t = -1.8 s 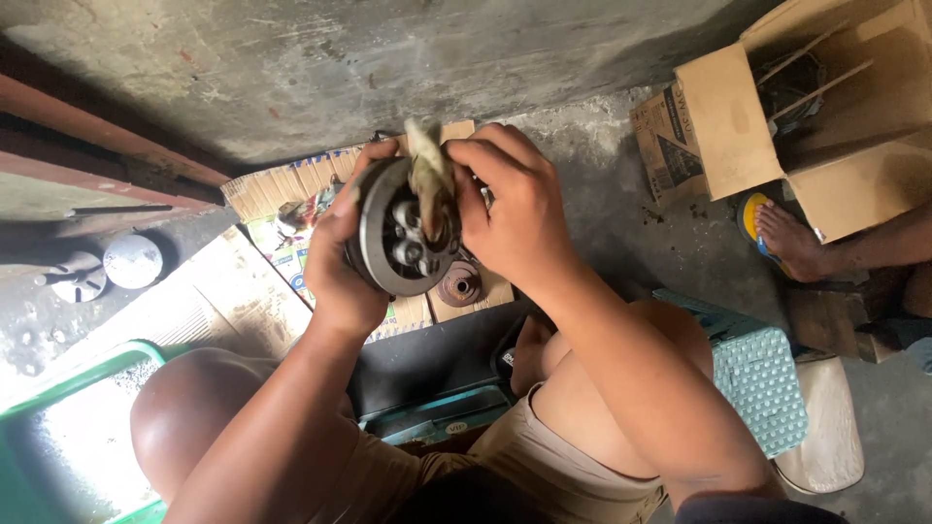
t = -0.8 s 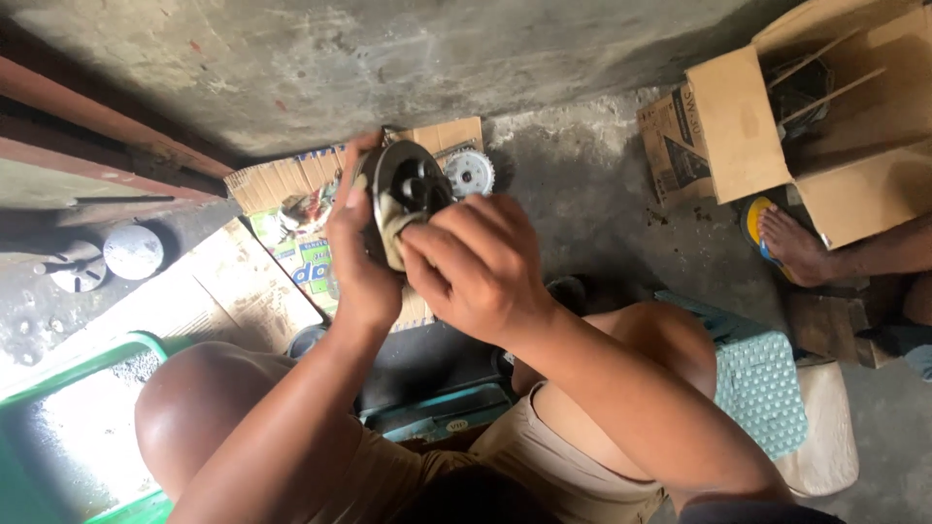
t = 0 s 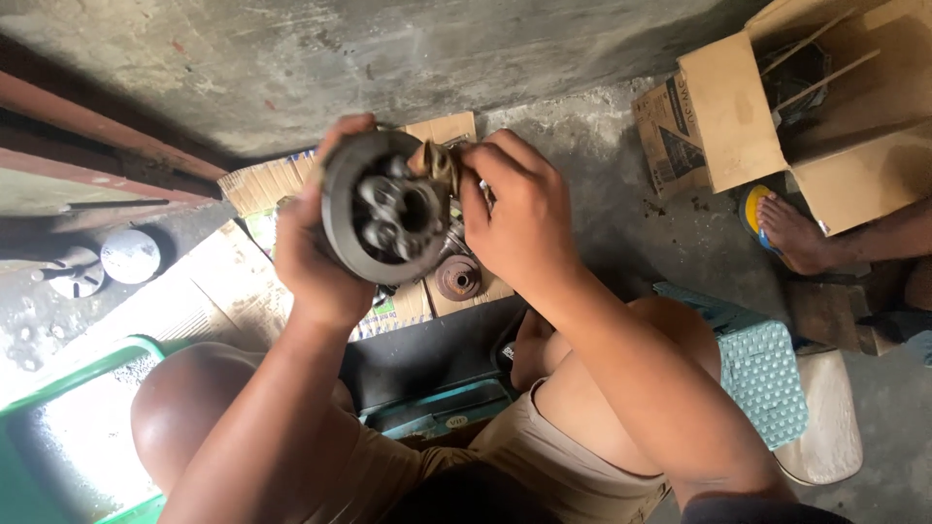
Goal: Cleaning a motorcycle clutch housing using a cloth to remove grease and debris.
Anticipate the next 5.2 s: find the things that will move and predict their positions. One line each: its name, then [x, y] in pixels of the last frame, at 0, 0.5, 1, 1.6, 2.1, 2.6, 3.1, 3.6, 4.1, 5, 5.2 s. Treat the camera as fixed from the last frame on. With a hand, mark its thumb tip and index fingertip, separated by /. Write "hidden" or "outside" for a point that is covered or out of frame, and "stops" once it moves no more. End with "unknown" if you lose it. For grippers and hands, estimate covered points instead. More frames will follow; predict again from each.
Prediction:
round metal clutch assembly: [384, 207] [348, 187] [383, 186] [383, 203] [393, 198] [397, 190] [386, 183] [364, 180] [366, 190] [358, 204] [370, 214]
greasy beige cloth: [434, 166] [400, 228] [378, 234] [420, 195] [409, 183] [410, 171] [407, 169] [391, 173] [411, 200] [397, 212] [407, 210]
left hand: [311, 193]/[361, 118] [273, 178]/[299, 115] [324, 188]/[356, 126] [323, 193]/[354, 131] [329, 176]/[364, 123] [340, 161]/[377, 122] [337, 168]/[371, 108] [325, 175]/[332, 103] [357, 188]/[345, 112] [352, 196]/[346, 124] [379, 211]/[366, 137]
right hand: [468, 165]/[456, 171] [411, 248]/[412, 254] [414, 241]/[416, 243] [426, 219]/[433, 221] [399, 240]/[410, 175] [415, 226]/[411, 155] [404, 230]/[412, 154] [404, 221]/[404, 194] [410, 238]/[405, 213] [432, 225]/[398, 219] [425, 230]/[403, 221]

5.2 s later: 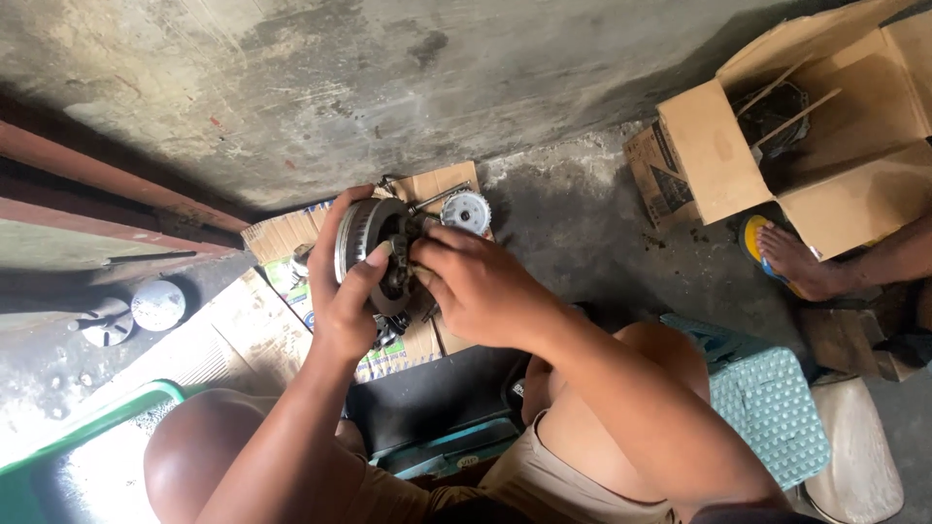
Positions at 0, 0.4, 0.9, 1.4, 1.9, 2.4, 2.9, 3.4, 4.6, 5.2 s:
round metal clutch assembly: [376, 256] [369, 251] [356, 252] [357, 240] [350, 244] [360, 245] [364, 242] [375, 270] [376, 251] [362, 255]
greasy beige cloth: [409, 250] [414, 264] [395, 257] [392, 205] [388, 244] [399, 249] [414, 255] [405, 268] [421, 226] [397, 256]
left hand: [383, 253]/[371, 190] [368, 256]/[355, 183] [346, 244]/[343, 181] [317, 229]/[325, 174] [343, 242]/[334, 174] [370, 248]/[358, 177] [366, 252]/[349, 176] [313, 229]/[374, 224] [306, 229]/[383, 199] [334, 255]/[376, 226]
right hand: [425, 268]/[406, 261] [422, 266]/[413, 291] [407, 268]/[398, 284] [421, 225]/[409, 214] [420, 286]/[382, 255] [423, 279]/[401, 262] [424, 301]/[411, 275] [395, 310]/[410, 271] [420, 235]/[416, 240] [421, 272]/[420, 306]

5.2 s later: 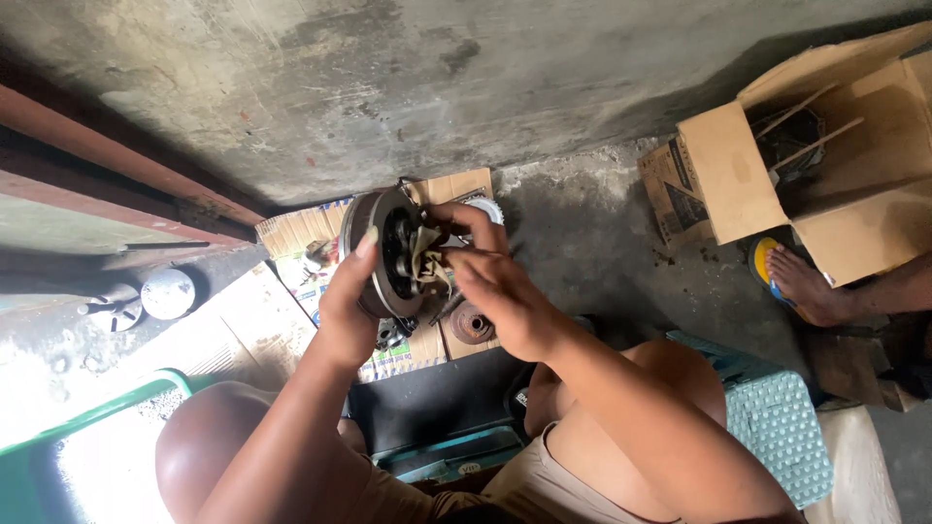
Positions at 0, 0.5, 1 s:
round metal clutch assembly: [386, 253] [386, 253] [404, 268]
left hand: [359, 251]/[400, 224] [376, 254]/[392, 220] [402, 261]/[398, 188]
right hand: [454, 275]/[445, 308] [433, 298]/[453, 285] [439, 280]/[453, 299]

